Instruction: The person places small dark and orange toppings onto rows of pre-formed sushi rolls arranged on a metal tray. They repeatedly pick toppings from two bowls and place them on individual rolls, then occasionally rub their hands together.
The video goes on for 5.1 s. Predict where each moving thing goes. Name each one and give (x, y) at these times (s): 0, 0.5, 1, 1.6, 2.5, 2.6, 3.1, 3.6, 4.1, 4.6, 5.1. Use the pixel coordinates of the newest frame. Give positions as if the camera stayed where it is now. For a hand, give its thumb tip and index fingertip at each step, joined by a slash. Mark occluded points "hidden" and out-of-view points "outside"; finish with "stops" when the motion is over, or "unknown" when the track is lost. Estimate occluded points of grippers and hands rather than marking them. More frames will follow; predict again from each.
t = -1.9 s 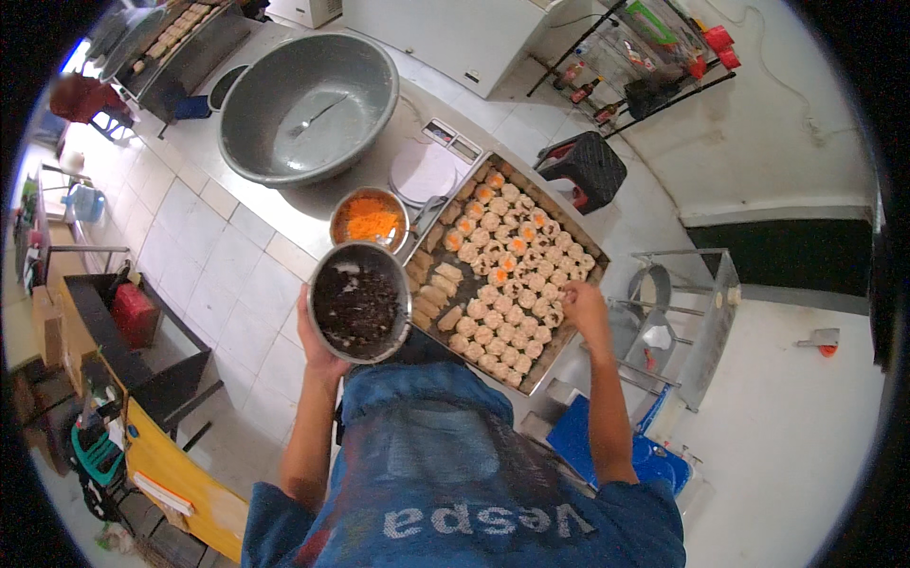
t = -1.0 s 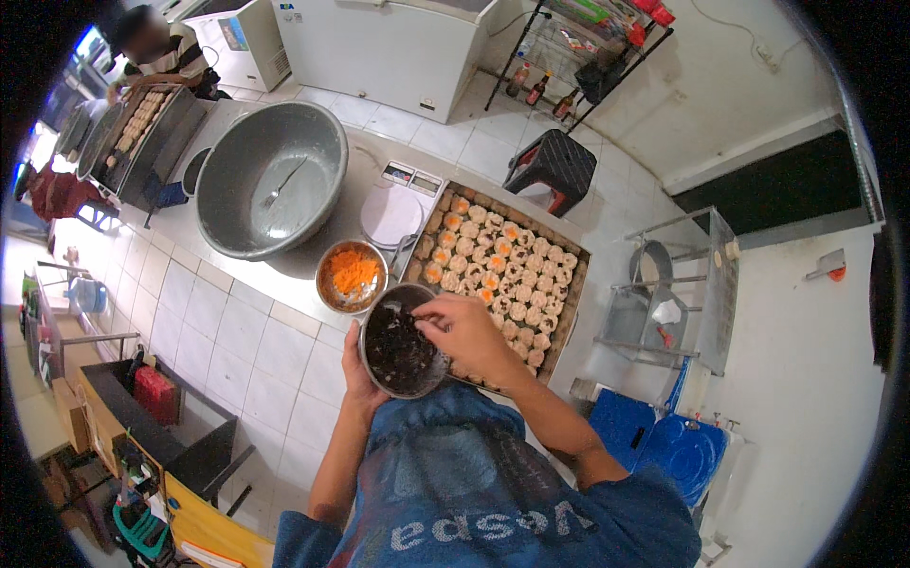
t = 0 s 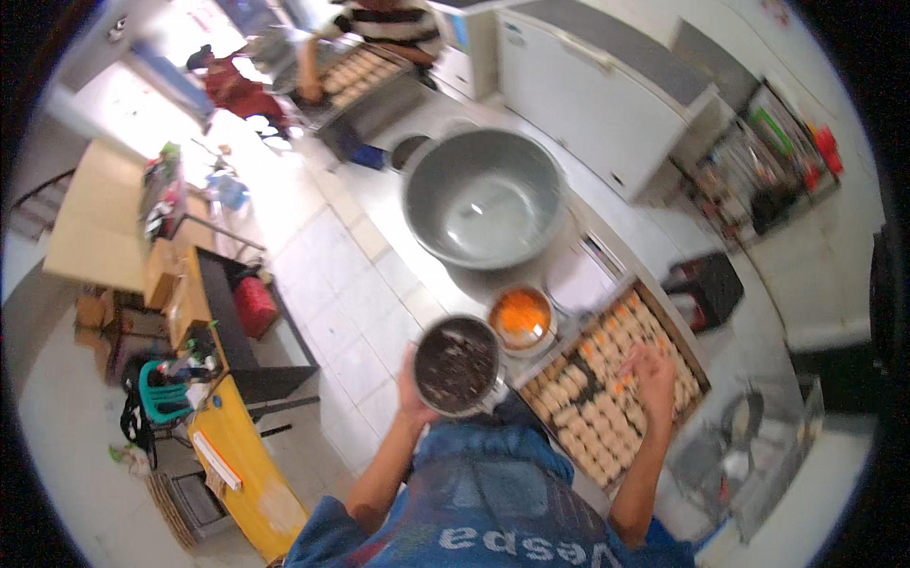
small metal bowl of dark topping: (458, 365) (331, 319) (331, 286) (392, 207) stops
left hand: (411, 346)/(449, 336) (313, 312)/(340, 300) (315, 276)/(335, 275) (292, 284)/(306, 282) (256, 280)/(262, 266) (269, 290)/(268, 273) (218, 297)/(242, 265) (302, 270)/(286, 233) (352, 305)/(385, 265) (218, 333)/(254, 257) (251, 444)/(262, 413)
right hand: (634, 356)/(629, 353) (363, 315)/(361, 282) (363, 282)/(365, 295) (425, 230)/(419, 241) (299, 293)/(299, 288) (287, 313)/(281, 306) (270, 304)/(267, 290) (305, 258)/(298, 254) (328, 227)/(350, 182) (254, 411)/(261, 323) (200, 437)/(206, 384)

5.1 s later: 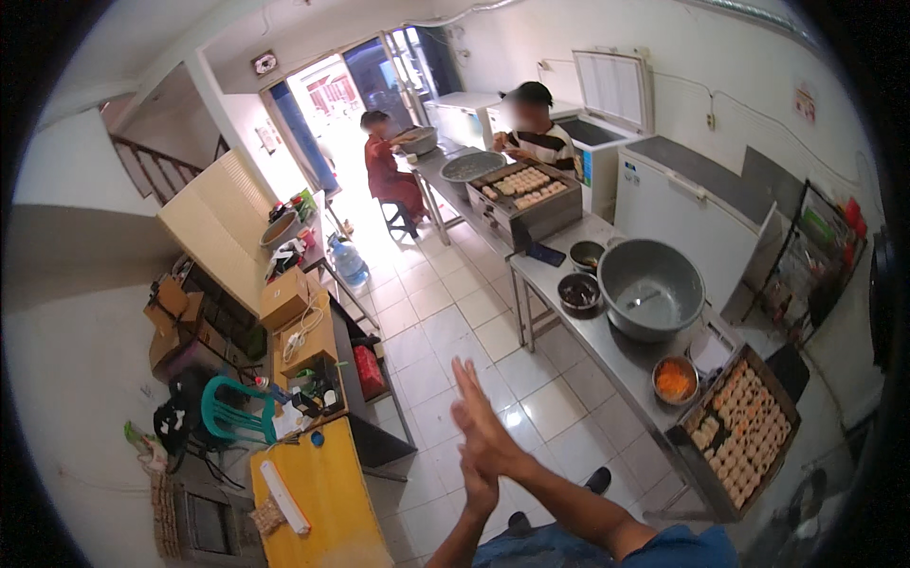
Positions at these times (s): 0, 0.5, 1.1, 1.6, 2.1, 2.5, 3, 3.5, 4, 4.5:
left hand: (462, 450)/(478, 422) (417, 377)/(442, 339) (547, 296)/(571, 284) (517, 272)/(545, 256) (463, 293)/(486, 278) (464, 282)/(500, 278) (484, 292)/(513, 282) (526, 274)/(550, 270) (580, 306)/(582, 288) (521, 441)/(516, 444)
right hand: (455, 405)/(464, 361) (453, 454)/(464, 376) (568, 325)/(548, 322) (547, 289)/(552, 263) (485, 301)/(500, 283) (478, 295)/(503, 288) (526, 296)/(535, 293) (571, 303)/(538, 315) (587, 320)/(574, 316) (674, 392)/(673, 390)

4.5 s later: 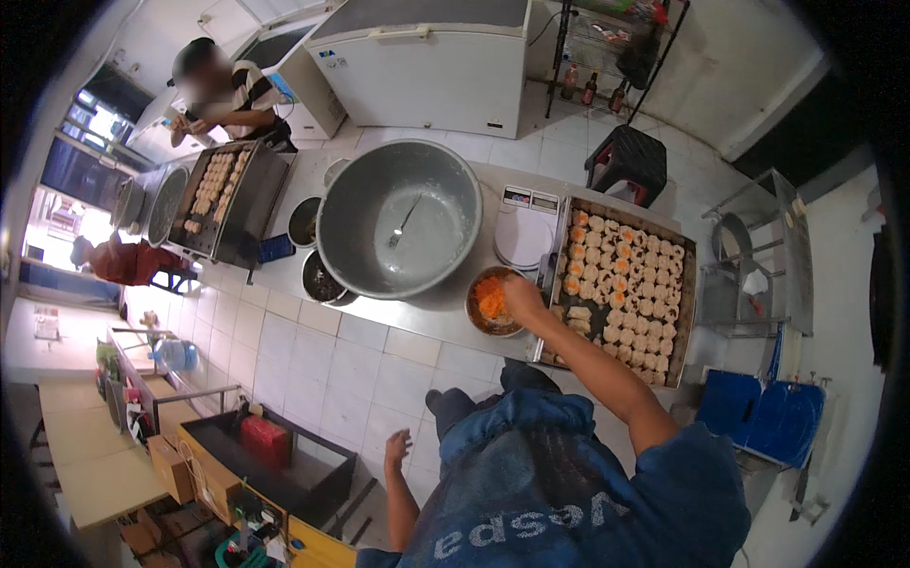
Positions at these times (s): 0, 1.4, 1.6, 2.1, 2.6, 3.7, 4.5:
left hand: (406, 430)/(406, 429) (425, 434)/(425, 434) (433, 424)/(434, 423) (433, 407)/(432, 408) stops
right hand: (510, 298)/(508, 293) (487, 293)/(478, 291) (519, 288)/(507, 285) (642, 284)/(637, 282) (643, 305)/(644, 303) (657, 269)/(653, 265) (652, 254)/(650, 253)

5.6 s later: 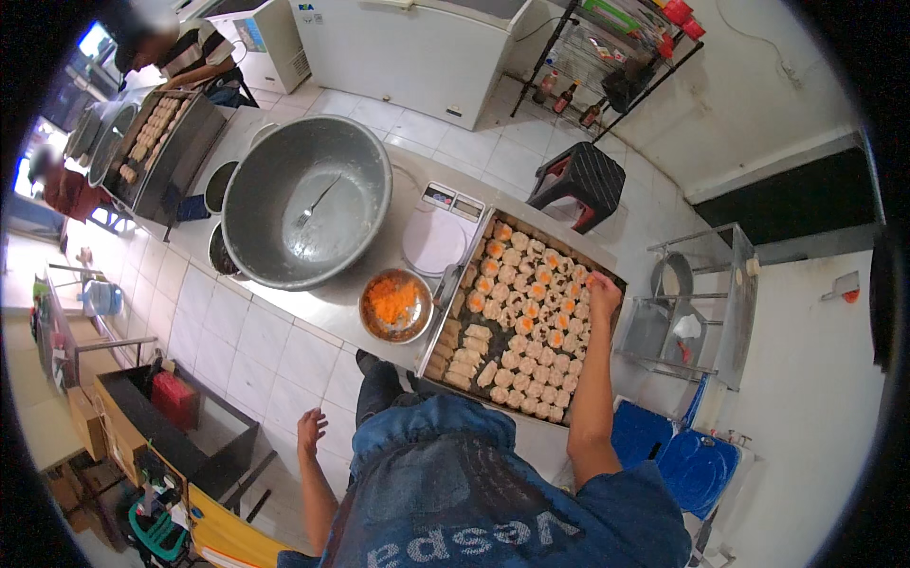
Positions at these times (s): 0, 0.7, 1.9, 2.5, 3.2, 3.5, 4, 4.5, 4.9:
left hand: (318, 408)/(318, 408) (318, 417)/(325, 424) (192, 361)/(220, 296) (231, 346)/(260, 314) (299, 404)/(300, 402) (330, 430)/(330, 429) (344, 430)/(344, 428) (357, 397)/(356, 394) (361, 416)/(359, 414)
right hand: (592, 276)/(594, 273) (528, 278)/(518, 280) (422, 300)/(425, 287) (407, 292)/(405, 289) (397, 288)/(400, 282) (387, 281)/(384, 280) (434, 320)/(423, 309) (532, 361)/(531, 354) (511, 356)/(511, 354)

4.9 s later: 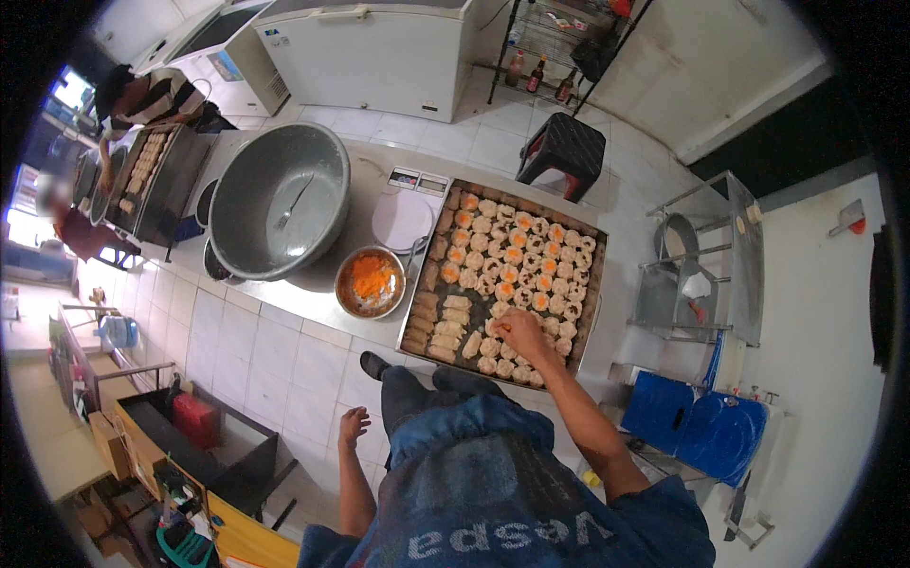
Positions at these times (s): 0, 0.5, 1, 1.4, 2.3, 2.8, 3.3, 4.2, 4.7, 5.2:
left hand: (364, 408)/(364, 407) (365, 410)/(366, 408) (366, 412)/(367, 410) (363, 412)/(363, 411) (367, 413)/(367, 412) (368, 408)/(368, 407) (369, 412)/(370, 411) (388, 451)/(391, 451) (358, 423)/(360, 423) (340, 398)/(343, 396)
right hand: (498, 326)/(499, 325) (522, 328)/(522, 324) (521, 326)/(520, 322) (520, 327)/(518, 323) (553, 335)/(549, 330) (557, 332)/(553, 327) (536, 319)/(538, 314) (384, 281)/(384, 275) (555, 331)/(558, 329) (571, 334)/(573, 337)

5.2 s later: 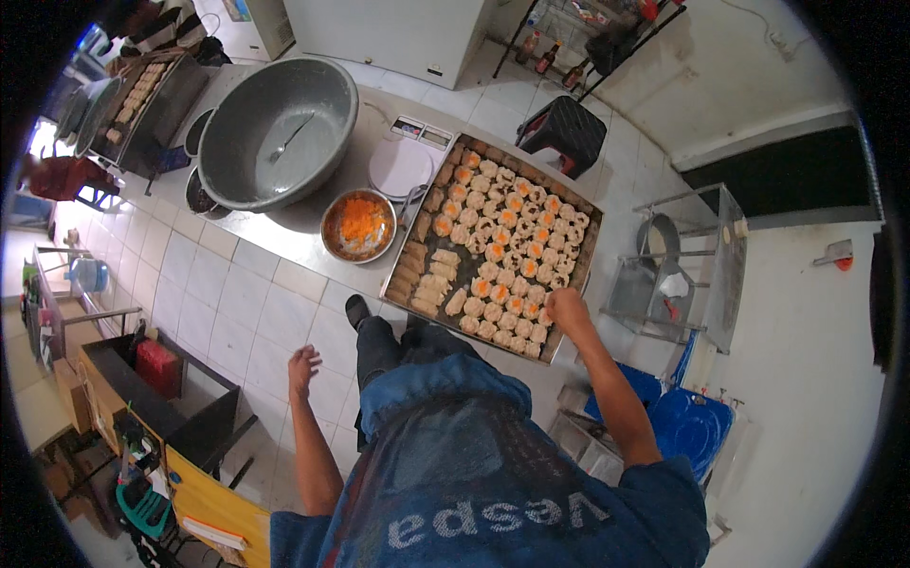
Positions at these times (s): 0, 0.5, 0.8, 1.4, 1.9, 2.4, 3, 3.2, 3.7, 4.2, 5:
left hand: (310, 348)/(313, 347) (324, 382)/(326, 381) (320, 378)/(321, 376) (306, 413)/(295, 408) (275, 467)/(275, 461) (216, 419)/(229, 406) (161, 479)/(162, 435) (170, 482)/(170, 438) (201, 468)/(204, 443) (176, 527)/(167, 472) (152, 511)/(134, 459)
right hand: (555, 307)/(557, 310) (548, 289)/(551, 290) (444, 207)/(446, 195) (360, 223)/(359, 215) (344, 206)/(353, 184) (189, 427)/(202, 440) (196, 435)/(216, 464) (201, 418)/(204, 397) (192, 467)/(206, 483) (185, 427)/(188, 416) (177, 566)/(134, 520)

